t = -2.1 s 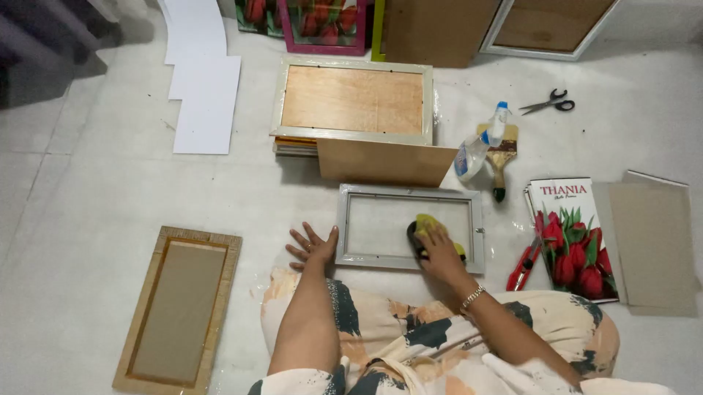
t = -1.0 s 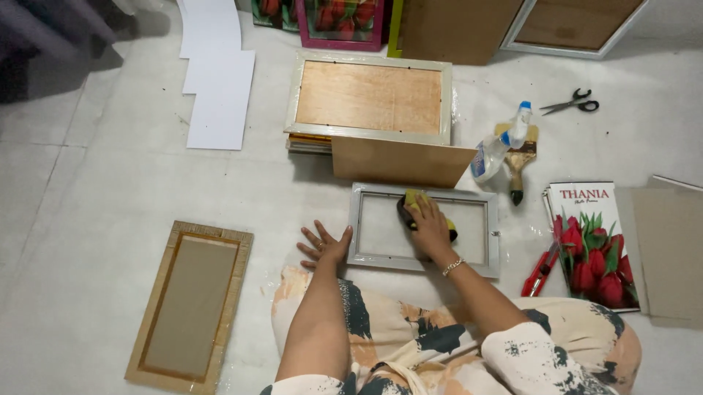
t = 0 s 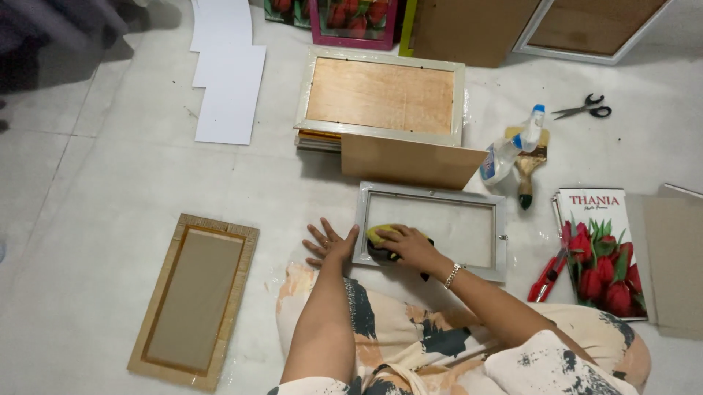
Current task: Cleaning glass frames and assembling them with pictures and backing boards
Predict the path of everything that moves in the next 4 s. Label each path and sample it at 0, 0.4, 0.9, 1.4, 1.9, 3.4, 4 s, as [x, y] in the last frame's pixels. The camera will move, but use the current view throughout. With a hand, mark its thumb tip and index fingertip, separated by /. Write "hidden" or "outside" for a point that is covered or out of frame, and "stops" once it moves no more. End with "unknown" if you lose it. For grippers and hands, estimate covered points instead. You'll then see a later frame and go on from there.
yellow and black cleaning cloth: [391, 241] [392, 208] [394, 242] [391, 209] [391, 224] [396, 240] [424, 240]
right hand: [393, 262]/[378, 243] [385, 213]/[374, 199] [390, 248]/[376, 239] [382, 209]/[371, 194] [384, 231]/[381, 203] [402, 255]/[382, 242] [431, 256]/[409, 238]

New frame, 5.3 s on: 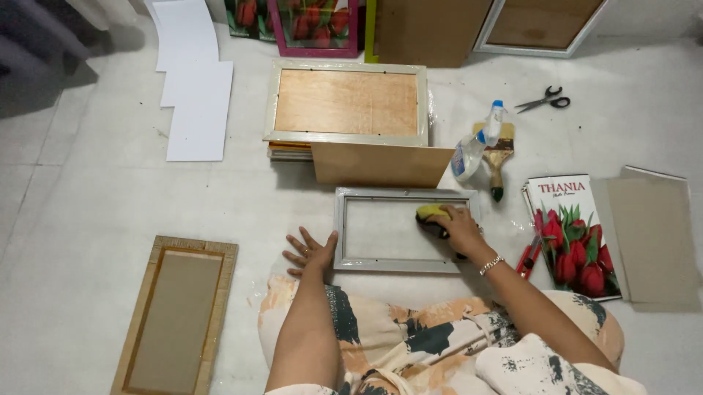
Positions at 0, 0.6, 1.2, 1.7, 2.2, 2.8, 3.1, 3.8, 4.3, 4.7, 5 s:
yellow and black cleaning cloth: [439, 222] [432, 210] [405, 209] [374, 243] [370, 230] [366, 208] [367, 221] [370, 221] [369, 233] [373, 225] [387, 214]
right hand: [452, 232]/[431, 220] [438, 221]/[418, 203] [409, 224]/[393, 203] [374, 255]/[361, 245] [363, 242]/[353, 231] [357, 211]/[346, 194] [359, 229]/[349, 214] [364, 229]/[354, 222] [363, 243]/[350, 231] [374, 236]/[357, 227] [386, 226]/[369, 213]

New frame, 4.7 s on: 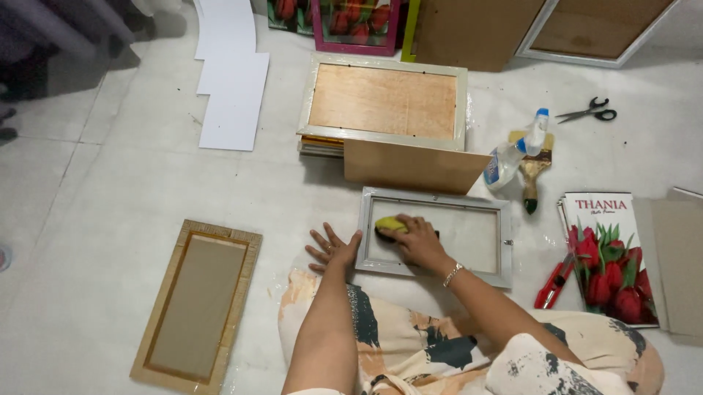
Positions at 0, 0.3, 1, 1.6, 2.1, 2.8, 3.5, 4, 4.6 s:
yellow and black cleaning cloth: [399, 230] [414, 220] [448, 219] [461, 212] [458, 248] [480, 274] [454, 243] [443, 237] [422, 229]
right hand: [399, 241]/[382, 231] [411, 233]/[395, 218] [446, 233]/[431, 217] [465, 218]/[445, 209] [464, 263]/[442, 249] [475, 265]/[487, 249] [444, 252]/[443, 232] [430, 241]/[422, 220] [411, 234]/[401, 220]

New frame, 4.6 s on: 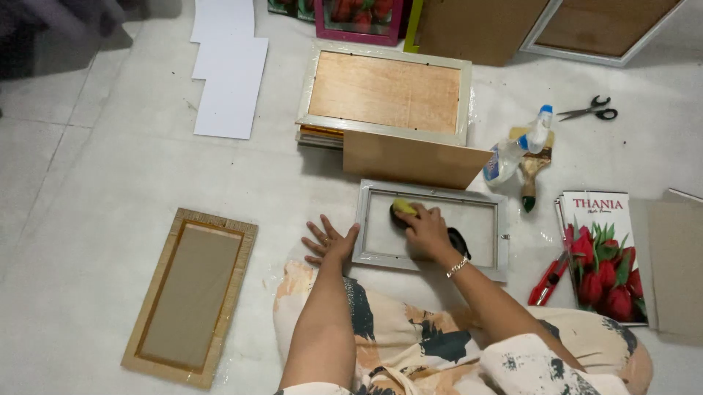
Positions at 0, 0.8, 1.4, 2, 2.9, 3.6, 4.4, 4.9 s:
yellow and black cleaning cloth: [420, 225] [402, 250] [399, 214] [398, 220] [471, 235] [446, 237] [400, 242] [476, 252]
right hand: [408, 230]/[399, 216] [382, 262]/[373, 251] [384, 215]/[371, 200] [383, 218]/[374, 203] [459, 220]/[473, 210] [433, 232]/[431, 218] [387, 235]/[379, 231] [479, 251]/[465, 244]

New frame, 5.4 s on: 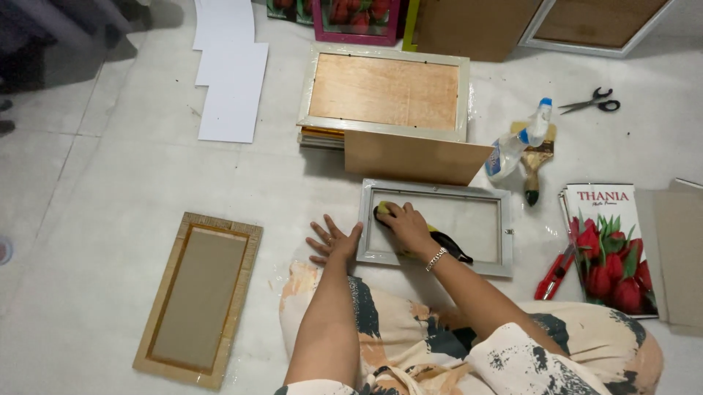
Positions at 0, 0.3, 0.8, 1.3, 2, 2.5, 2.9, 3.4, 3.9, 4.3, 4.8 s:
yellow and black cleaning cloth: [414, 230] [413, 243] [487, 255] [412, 238] [452, 234] [403, 216] [466, 229] [443, 236] [459, 239] [461, 243] [445, 244]
right hand: [390, 225]/[379, 218] [393, 249]/[381, 251] [490, 253]/[477, 249] [383, 247]/[375, 241] [433, 231]/[427, 216] [384, 208]/[371, 193] [458, 222]/[449, 203] [427, 221]/[433, 207] [452, 233]/[444, 215] [441, 238]/[436, 220] [424, 252]/[415, 241]

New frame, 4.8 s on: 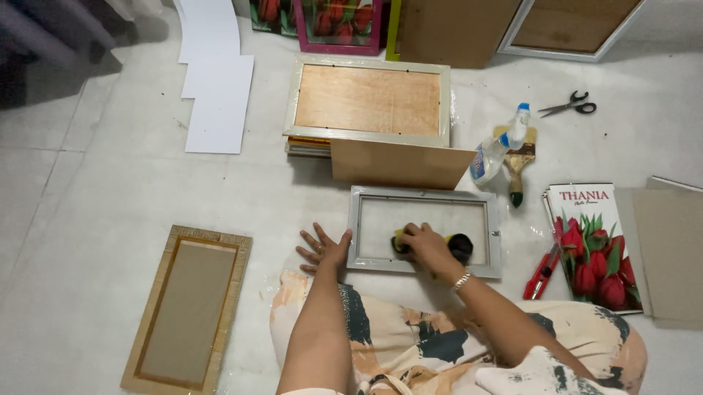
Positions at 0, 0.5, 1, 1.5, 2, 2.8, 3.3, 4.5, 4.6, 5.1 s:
yellow and black cleaning cloth: [432, 246] [459, 248] [412, 244] [489, 255] [466, 241] [420, 245] [423, 231] [402, 238] [402, 225] [399, 236]
right hand: [411, 255]/[402, 245] [433, 253]/[427, 250] [385, 247]/[379, 253] [477, 252]/[469, 245] [443, 240]/[437, 228] [394, 259]/[382, 249] [393, 224]/[389, 213] [377, 239]/[364, 229] [375, 220]/[362, 212] [370, 239]/[361, 223]

